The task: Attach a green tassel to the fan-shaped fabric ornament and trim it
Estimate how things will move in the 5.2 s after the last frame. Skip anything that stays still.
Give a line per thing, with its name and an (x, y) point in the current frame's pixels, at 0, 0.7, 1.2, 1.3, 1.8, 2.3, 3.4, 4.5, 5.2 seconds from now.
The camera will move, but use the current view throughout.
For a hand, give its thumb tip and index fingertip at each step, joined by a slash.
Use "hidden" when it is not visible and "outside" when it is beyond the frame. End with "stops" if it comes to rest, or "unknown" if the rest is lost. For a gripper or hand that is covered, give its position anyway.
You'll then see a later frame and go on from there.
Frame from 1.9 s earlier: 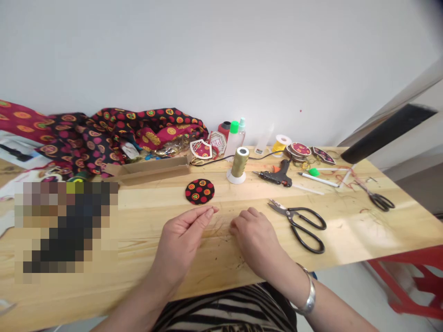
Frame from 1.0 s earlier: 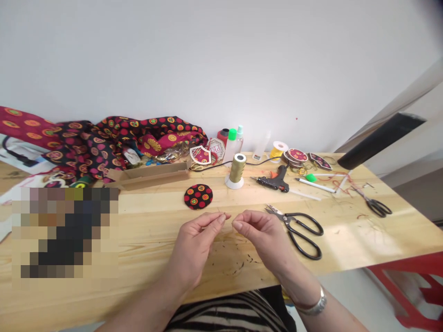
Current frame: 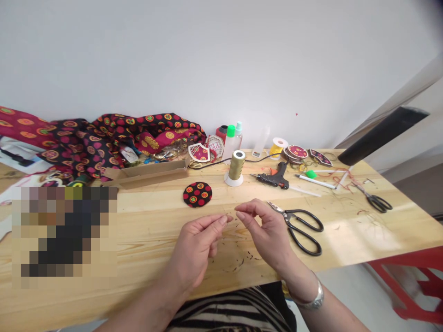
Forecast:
length of gold thread: (233, 215) (228, 221) (230, 220) (230, 220) (236, 216) (229, 223) (231, 226) (236, 233) (238, 234)
sewing needle: (229, 218) (228, 217) (229, 219) (229, 219) (231, 220) (226, 217) (231, 223) (236, 232) (238, 234)
left hand: (227, 218)/(232, 218) (229, 218)/(233, 218) (229, 219)/(234, 219) (230, 220)/(235, 220) (230, 219)/(234, 220) (223, 215)/(227, 214) (232, 222)/(238, 226) (238, 233)/(233, 254) (241, 233)/(237, 256)
right hand: (240, 213)/(237, 213) (227, 226)/(228, 231) (234, 222)/(232, 225) (235, 220)/(232, 224) (243, 210)/(238, 216) (235, 228)/(231, 225) (236, 223)/(233, 227) (237, 233)/(234, 232) (241, 230)/(239, 237)

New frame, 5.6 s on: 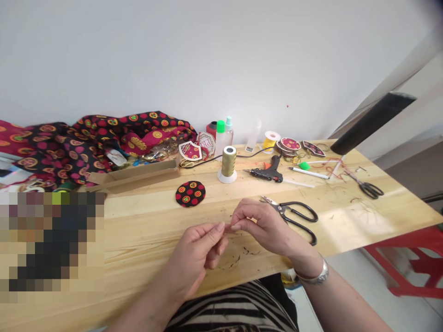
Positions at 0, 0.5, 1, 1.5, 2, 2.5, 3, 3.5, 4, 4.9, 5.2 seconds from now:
length of gold thread: (230, 226) (230, 225) (231, 222) (230, 223) (226, 232) (213, 235) (213, 235) (222, 214) (224, 219) (229, 214) (225, 222)
sewing needle: (228, 224) (230, 223) (229, 224) (228, 224) (221, 216) (210, 208) (211, 208) (219, 213) (221, 219) (226, 220) (225, 221)
left hand: (228, 223)/(234, 237) (232, 227)/(237, 234) (229, 227)/(233, 235) (229, 227)/(233, 235) (221, 219)/(227, 224) (212, 209)/(219, 214) (213, 210)/(220, 215) (219, 217)/(226, 227) (220, 219)/(229, 225) (224, 223)/(231, 225) (225, 225)/(233, 227)
right hand: (235, 220)/(233, 230) (236, 219)/(234, 229) (235, 218)/(230, 218) (231, 222)/(228, 220) (228, 233)/(217, 205) (216, 236)/(214, 241) (215, 236)/(217, 245) (225, 213)/(222, 207) (223, 213)/(227, 221) (237, 203)/(230, 212) (229, 222)/(225, 219)

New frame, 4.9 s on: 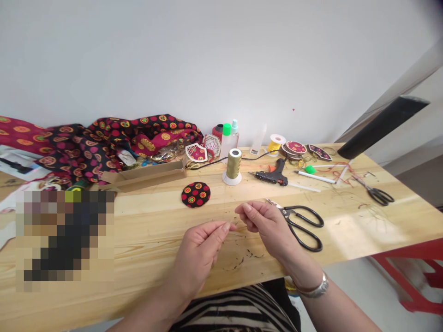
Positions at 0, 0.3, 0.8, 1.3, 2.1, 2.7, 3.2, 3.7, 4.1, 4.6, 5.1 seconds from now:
length of gold thread: (235, 216) (231, 223) (234, 220) (235, 220) (237, 218) (236, 218) (236, 219) (231, 226) (234, 222) (234, 224) (234, 216)
left hand: (230, 224)/(236, 226) (231, 226)/(238, 229) (227, 220)/(238, 227) (233, 224)/(240, 226) (233, 224)/(240, 226) (237, 231)/(241, 231) (232, 226)/(236, 231) (233, 229)/(232, 247) (227, 223)/(238, 227) (235, 230)/(236, 244) (231, 226)/(236, 231)
right hand: (242, 205)/(235, 214) (234, 224)/(230, 220) (236, 219)/(240, 225) (237, 215)/(242, 224) (238, 212)/(244, 222) (237, 211)/(243, 220) (246, 202)/(238, 211) (232, 225)/(236, 227) (235, 219)/(239, 227) (234, 220)/(239, 228) (239, 211)/(231, 206)

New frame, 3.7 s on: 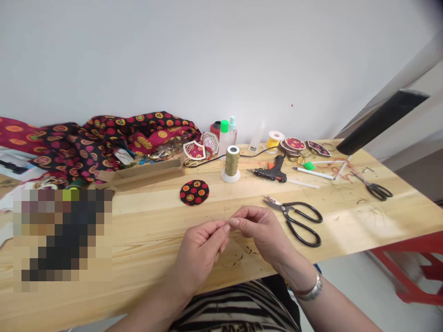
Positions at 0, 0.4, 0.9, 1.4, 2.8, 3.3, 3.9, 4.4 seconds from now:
length of gold thread: (229, 223) (231, 219) (232, 221) (232, 214) (204, 191) (202, 175) (215, 157) (209, 228)
sewing needle: (229, 222) (225, 219) (232, 223) (230, 217) (180, 189) (173, 188) (180, 202) (160, 200)
left hand: (231, 226)/(230, 244) (224, 220)/(236, 224) (233, 227)/(234, 241) (229, 223)/(234, 228) (189, 196)/(194, 199) (182, 195)/(187, 199) (185, 208)/(188, 222) (172, 212)/(174, 215)
right hand: (230, 222)/(233, 224) (233, 216)/(237, 224) (232, 217)/(237, 225) (236, 208)/(229, 203) (218, 179)/(211, 174) (227, 146)/(212, 146) (257, 57)/(245, 66) unknown

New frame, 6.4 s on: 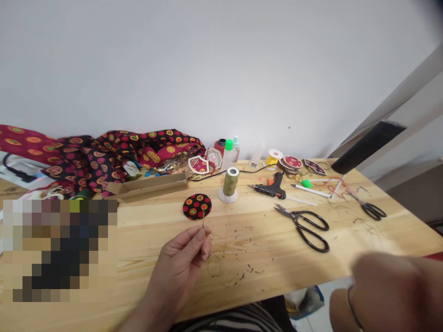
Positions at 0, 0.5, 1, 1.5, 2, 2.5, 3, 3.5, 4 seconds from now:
length of gold thread: (225, 254) (220, 226) (229, 233) (231, 234) (229, 237) (230, 236) (228, 229) (220, 236) (217, 231)
sewing needle: (204, 221) (206, 224) (203, 220) (222, 225) (227, 233) (230, 235) (223, 227) (214, 220) (203, 213)
left hand: (209, 231)/(211, 232) (210, 234)/(213, 237) (207, 230)/(212, 233) (223, 233)/(226, 247) (229, 238)/(230, 256) (232, 238)/(235, 246) (223, 234)/(228, 231) (217, 228)/(221, 227) (208, 219)/(209, 217)

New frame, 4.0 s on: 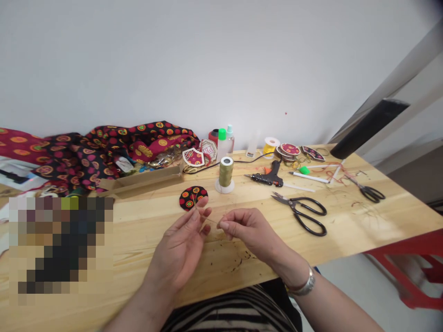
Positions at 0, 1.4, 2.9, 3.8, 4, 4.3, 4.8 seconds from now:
large black-handled scissors: (300, 210) (300, 210) (301, 210) (290, 219) (280, 254) (258, 260) (249, 252)
length of gold thread: (210, 221) (217, 230) (237, 232) (233, 228) (230, 227) (227, 226) (223, 226)
left hand: (201, 210)/(202, 208) (200, 226)/(201, 207) (227, 226)/(228, 226) (220, 223)/(221, 222) (218, 222)/(219, 222) (216, 222)/(217, 221) (219, 226)/(224, 223)
right hand: (220, 224)/(222, 233) (233, 223)/(233, 234) (304, 215)/(298, 208) (288, 226)/(290, 211) (266, 267)/(273, 253) (248, 281)/(263, 269) (235, 262)/(253, 254)

